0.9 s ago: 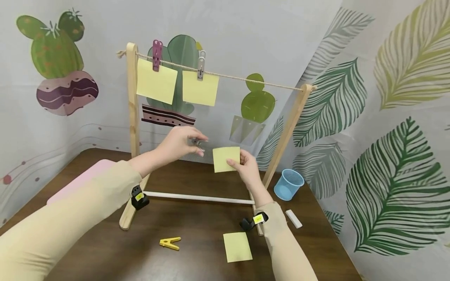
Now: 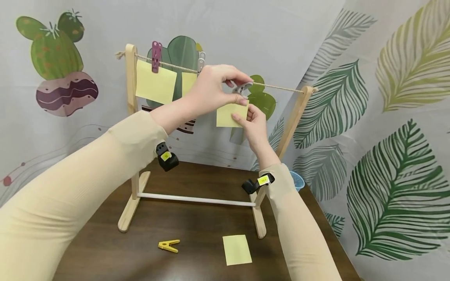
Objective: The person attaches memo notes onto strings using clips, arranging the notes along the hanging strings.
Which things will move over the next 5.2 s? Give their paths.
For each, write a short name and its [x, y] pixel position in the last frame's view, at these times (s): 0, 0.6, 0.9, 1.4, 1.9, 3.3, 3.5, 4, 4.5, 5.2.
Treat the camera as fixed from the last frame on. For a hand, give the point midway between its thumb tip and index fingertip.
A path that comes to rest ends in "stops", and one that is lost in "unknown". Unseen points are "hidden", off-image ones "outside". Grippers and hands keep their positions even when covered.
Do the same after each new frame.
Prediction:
gray clothespin: [243, 87] [243, 59] [241, 62] [239, 68] [239, 72] stops
yellow memo note: [231, 115] [233, 102] [234, 99] stops
left hand: [250, 92] [251, 59] [248, 58] [247, 58] [247, 61] [244, 64] [244, 65] [241, 65] [240, 78] [215, 122]
right hand: [234, 110] [235, 98] [235, 96] [235, 97] [235, 95] [237, 94] [236, 96] [236, 98] [238, 112] [235, 148]

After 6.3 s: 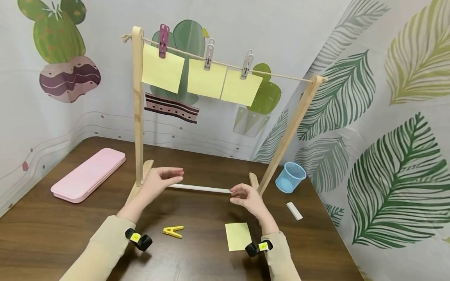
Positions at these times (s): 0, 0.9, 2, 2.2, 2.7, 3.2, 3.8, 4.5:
yellow clothespin: [173, 231] [173, 231] [176, 231] [178, 229] [181, 222] [183, 217] [186, 217] [187, 216]
left hand: [183, 175] [182, 218] [179, 235] [180, 234] [184, 226] [187, 221] [190, 221] [192, 221]
right hand: [232, 196] [231, 220] [233, 232] [232, 231] [232, 229] [232, 230] [234, 232] [235, 227]

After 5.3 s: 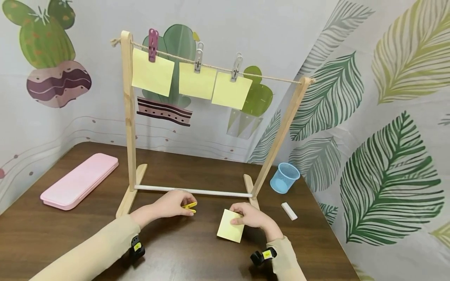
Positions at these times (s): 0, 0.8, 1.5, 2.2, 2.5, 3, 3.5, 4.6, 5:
yellow clothespin: [189, 207] [209, 162] [247, 124] [275, 80] [282, 71] [282, 64] [274, 68] [272, 74] [272, 74]
yellow memo note: [231, 226] [237, 185] [249, 147] [259, 119] [262, 110] [264, 102] [265, 99] stops
left hand: [195, 210] [217, 166] [256, 127] [285, 81] [289, 69] [290, 56] [281, 61] [279, 65] [278, 66]
right hand: [230, 222] [240, 181] [255, 144] [264, 114] [268, 106] [270, 97] [271, 95] stops

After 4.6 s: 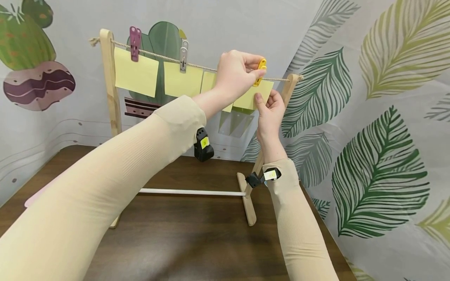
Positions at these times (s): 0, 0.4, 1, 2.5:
left hand: [267, 63] [265, 64] [263, 64] [224, 104]
right hand: [260, 89] [260, 90] [258, 96] [252, 123]

